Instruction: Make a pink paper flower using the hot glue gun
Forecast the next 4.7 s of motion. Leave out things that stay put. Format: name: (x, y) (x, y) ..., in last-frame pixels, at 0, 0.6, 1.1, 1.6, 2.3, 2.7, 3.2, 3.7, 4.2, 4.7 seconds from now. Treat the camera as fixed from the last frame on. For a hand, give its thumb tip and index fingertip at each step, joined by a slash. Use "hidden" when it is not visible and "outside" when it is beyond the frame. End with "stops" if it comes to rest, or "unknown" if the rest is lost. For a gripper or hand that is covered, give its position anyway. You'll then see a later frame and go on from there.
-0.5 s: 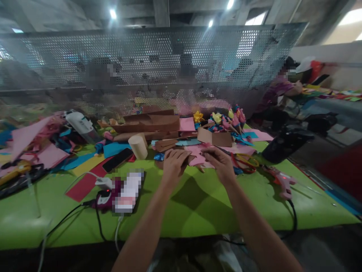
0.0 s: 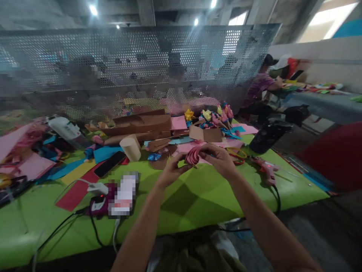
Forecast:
pink paper flower with brown cone stem: (192, 157) (192, 155) (192, 154) (191, 153) (191, 151) (200, 156) (203, 159) (186, 149) (191, 144) (192, 142)
left hand: (193, 166)/(193, 156) (190, 167)/(192, 159) (190, 165)/(192, 153) (193, 164)/(191, 152) (195, 163)/(190, 160) (197, 167)/(196, 153) (198, 167)/(198, 162) (188, 158)/(192, 156) (188, 155)/(193, 160) (196, 162)/(195, 166)
right hand: (198, 153)/(196, 154) (199, 151)/(195, 145) (198, 149)/(195, 145) (199, 152)/(196, 145) (187, 159)/(188, 151) (200, 161)/(196, 153) (204, 165)/(199, 157) (191, 158)/(186, 152) (191, 155)/(189, 151) (192, 155)/(192, 152)

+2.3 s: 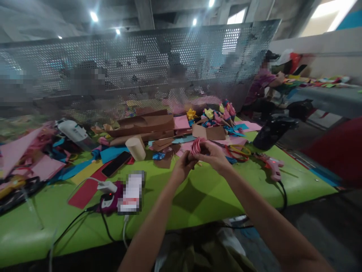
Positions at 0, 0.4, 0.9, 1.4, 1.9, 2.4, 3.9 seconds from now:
pink paper flower with brown cone stem: (195, 149) (204, 154) (207, 156) (190, 147) (195, 142) (196, 140) (187, 150)
left hand: (199, 161)/(194, 158) (202, 164)/(200, 151) (203, 164)/(202, 159) (192, 155)/(196, 154) (193, 153)/(197, 158) (200, 160)/(199, 164) (180, 149)/(183, 144)
right hand: (192, 156)/(192, 149) (205, 158)/(200, 150) (209, 162)/(204, 154) (195, 156)/(190, 149) (195, 153)/(193, 149) (196, 152)/(196, 150) (191, 162)/(188, 160)

